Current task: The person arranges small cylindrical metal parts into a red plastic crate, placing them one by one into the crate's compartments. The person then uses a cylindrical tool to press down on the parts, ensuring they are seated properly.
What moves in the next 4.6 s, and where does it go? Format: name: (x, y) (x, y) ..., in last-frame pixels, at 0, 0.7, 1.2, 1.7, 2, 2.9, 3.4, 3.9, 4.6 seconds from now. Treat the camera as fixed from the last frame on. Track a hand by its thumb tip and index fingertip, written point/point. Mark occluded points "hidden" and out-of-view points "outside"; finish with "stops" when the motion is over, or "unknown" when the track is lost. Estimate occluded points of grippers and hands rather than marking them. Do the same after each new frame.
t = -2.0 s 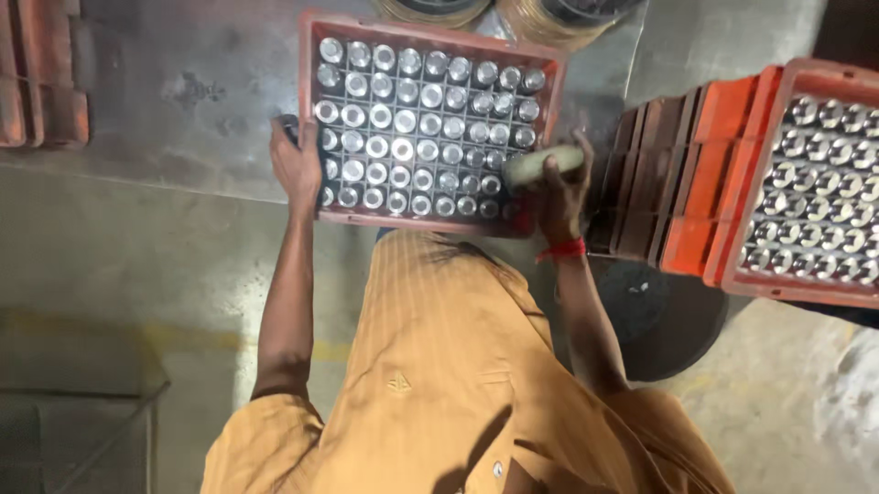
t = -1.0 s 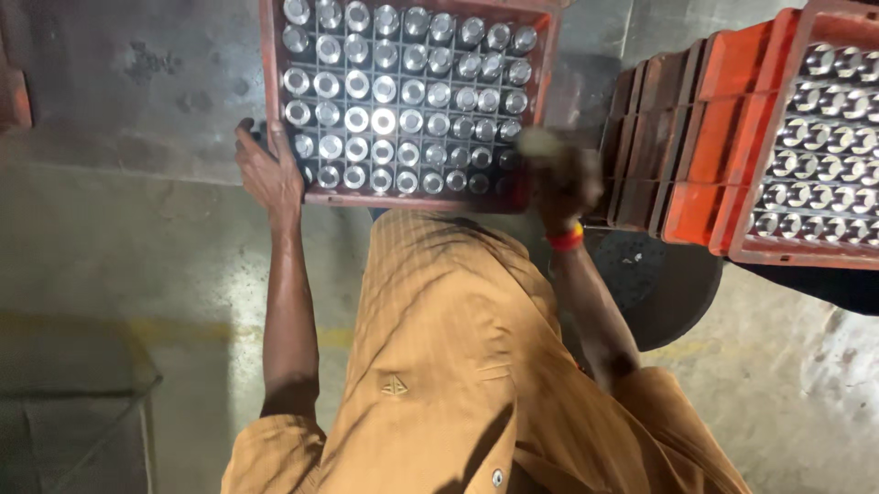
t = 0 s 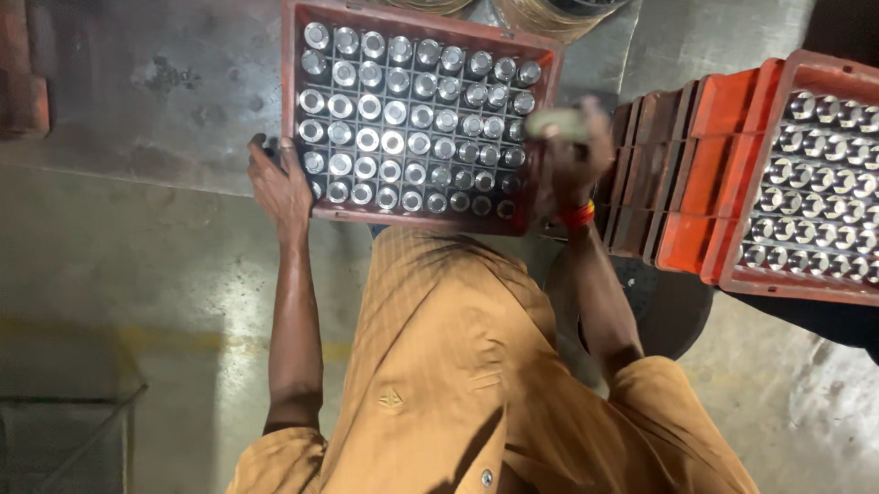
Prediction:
pale cylindrical pressing tool: (560, 125) (542, 92) (559, 60) (564, 40) (536, 35) (524, 85) (547, 120) (517, 146) (517, 179)
left hand: (287, 138)/(259, 136) (289, 138)/(262, 137) (288, 138)/(263, 138) (293, 142)/(268, 141) (295, 142)/(272, 142) (307, 146)/(283, 140) (319, 153)/(292, 138) (310, 145)/(280, 133) (297, 136)/(267, 127)
right hand: (547, 128)/(570, 104) (541, 88)/(551, 72) (558, 57)/(575, 30) (547, 51)/(548, 42) (512, 40)/(523, 27) (528, 80)/(541, 58) (516, 124)/(536, 109) (515, 151)/(531, 138) (500, 180)/(515, 160)

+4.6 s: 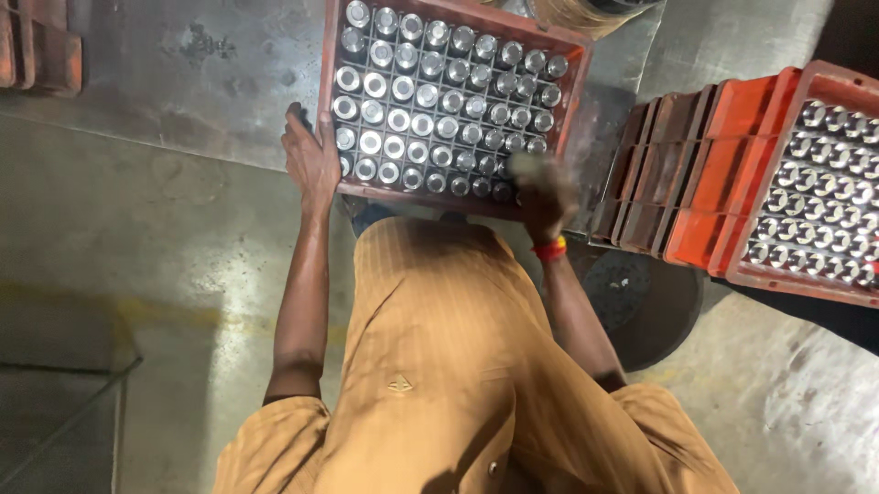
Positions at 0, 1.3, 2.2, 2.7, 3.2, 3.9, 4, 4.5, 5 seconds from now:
pale cylindrical pressing tool: (536, 170) (521, 157) (504, 157) (476, 139) (459, 121) (494, 81) (515, 85) (515, 40) (489, 24)
right hand: (519, 171)/(535, 152) (523, 165)/(538, 154) (488, 173)/(499, 157) (466, 157)/(479, 141) (464, 134)/(477, 114) (491, 94)/(512, 68) (495, 88)/(518, 59) (507, 52)/(532, 21) (497, 26)/outside

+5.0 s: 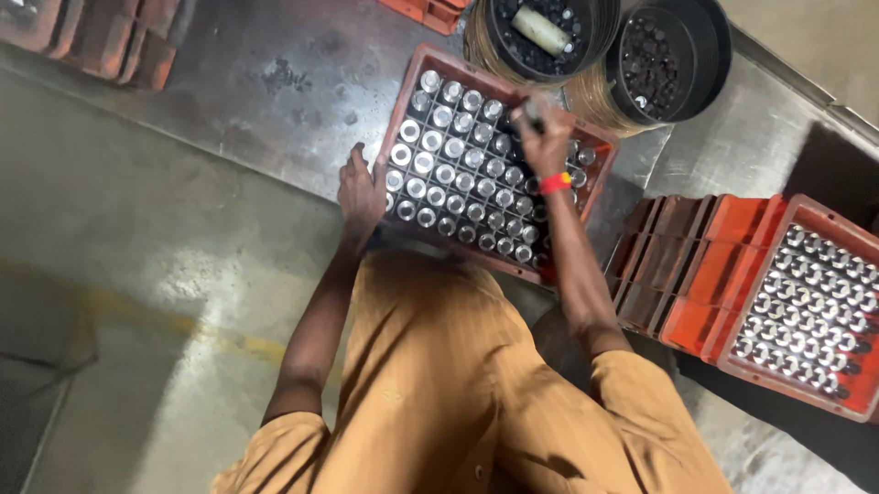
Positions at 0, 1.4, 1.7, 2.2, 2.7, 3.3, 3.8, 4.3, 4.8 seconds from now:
pale cylindrical pressing tool: (533, 111) (493, 101) (516, 119) (506, 141) (478, 167) (481, 197) (466, 165) (471, 226) (466, 222)
right hand: (539, 114)/(557, 92) (480, 104)/(493, 90) (499, 120)/(516, 100) (496, 146)/(520, 123) (472, 175)/(486, 155) (469, 206)/(489, 190) (456, 184)/(466, 164) (463, 230)/(477, 218) (448, 231)/(464, 216)

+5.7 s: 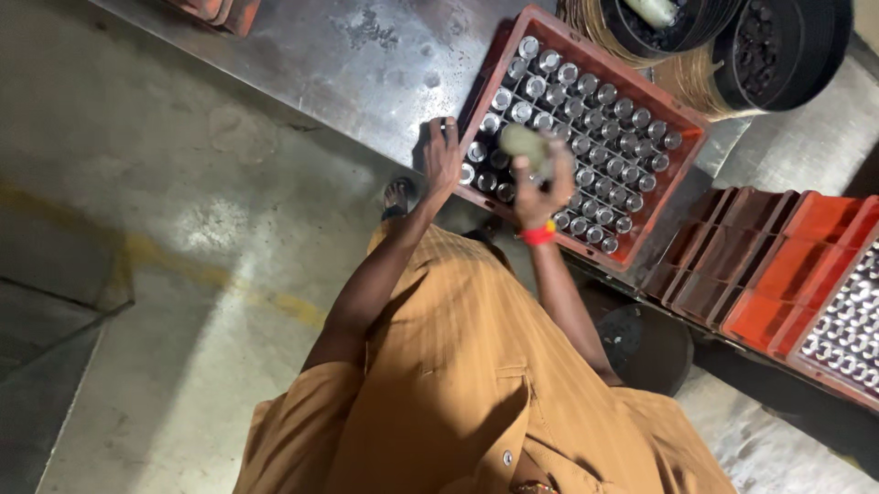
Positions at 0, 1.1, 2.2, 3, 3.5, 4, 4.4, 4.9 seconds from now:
pale cylindrical pressing tool: (526, 145) (521, 126) (554, 105) (549, 83) (566, 58) (564, 32) (581, 45) (576, 50)
right hand: (513, 154)/(534, 134) (502, 134)/(516, 115) (539, 113)/(564, 89) (552, 77)/(581, 51) (551, 56)/(575, 31) (548, 26)/outside (572, 34)/(594, 11) (554, 44)/(579, 22)

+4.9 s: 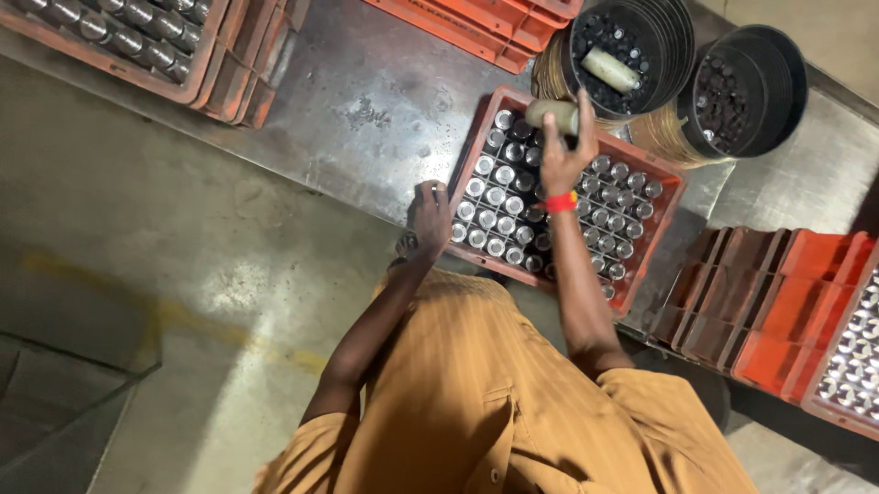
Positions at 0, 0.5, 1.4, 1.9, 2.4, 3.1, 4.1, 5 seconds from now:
pale cylindrical pressing tool: (554, 117) (520, 123) (554, 173) (568, 230) (590, 193) (702, 127) (706, 140) (706, 140)
red crate of metal cylinders: (560, 200) (557, 199) (551, 206) (545, 213) (528, 215) (520, 207) (478, 221) (489, 240)
stack of red crates with metal parts: (799, 318) (799, 318) (799, 318) (799, 318) (799, 318) (799, 318) (799, 318) (842, 352)
left hand: (441, 186)/(438, 184) (440, 184)/(438, 182) (442, 191)/(436, 184) (435, 196)/(435, 192) (435, 196)/(422, 184) (464, 146)/(438, 154) (430, 173)/(425, 167) (489, 63)/(483, 64)
right hand: (533, 113)/(553, 94) (508, 127)/(523, 100) (548, 172)/(572, 151) (562, 226)/(580, 214) (585, 189)/(616, 168) (702, 129)/(719, 108) (651, 289)/(661, 292) (842, 305)/(814, 315)

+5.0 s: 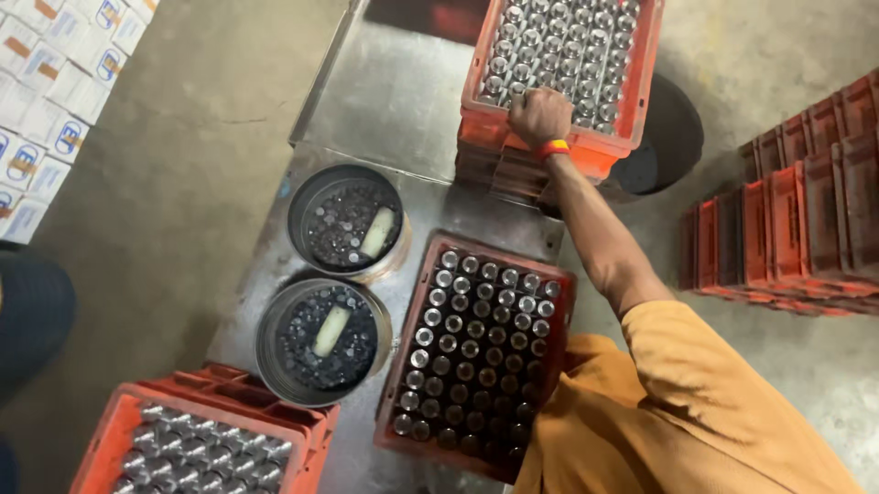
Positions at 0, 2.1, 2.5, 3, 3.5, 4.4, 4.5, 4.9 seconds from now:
red crate of metal cylinders: (474, 357) (474, 357) (461, 372) (459, 371) (498, 246) (521, 128) (521, 130) (523, 135)
stack of red crates with metal parts: (556, 82) hidden outside stops
left hand: (320, 407)/(320, 404) (223, 292)/(223, 301) (336, 416)/(345, 419) (409, 430)/(424, 435) (466, 307)/(462, 321) (515, 169)/(509, 184) (525, 173)/(509, 184) (536, 177)/(507, 183)

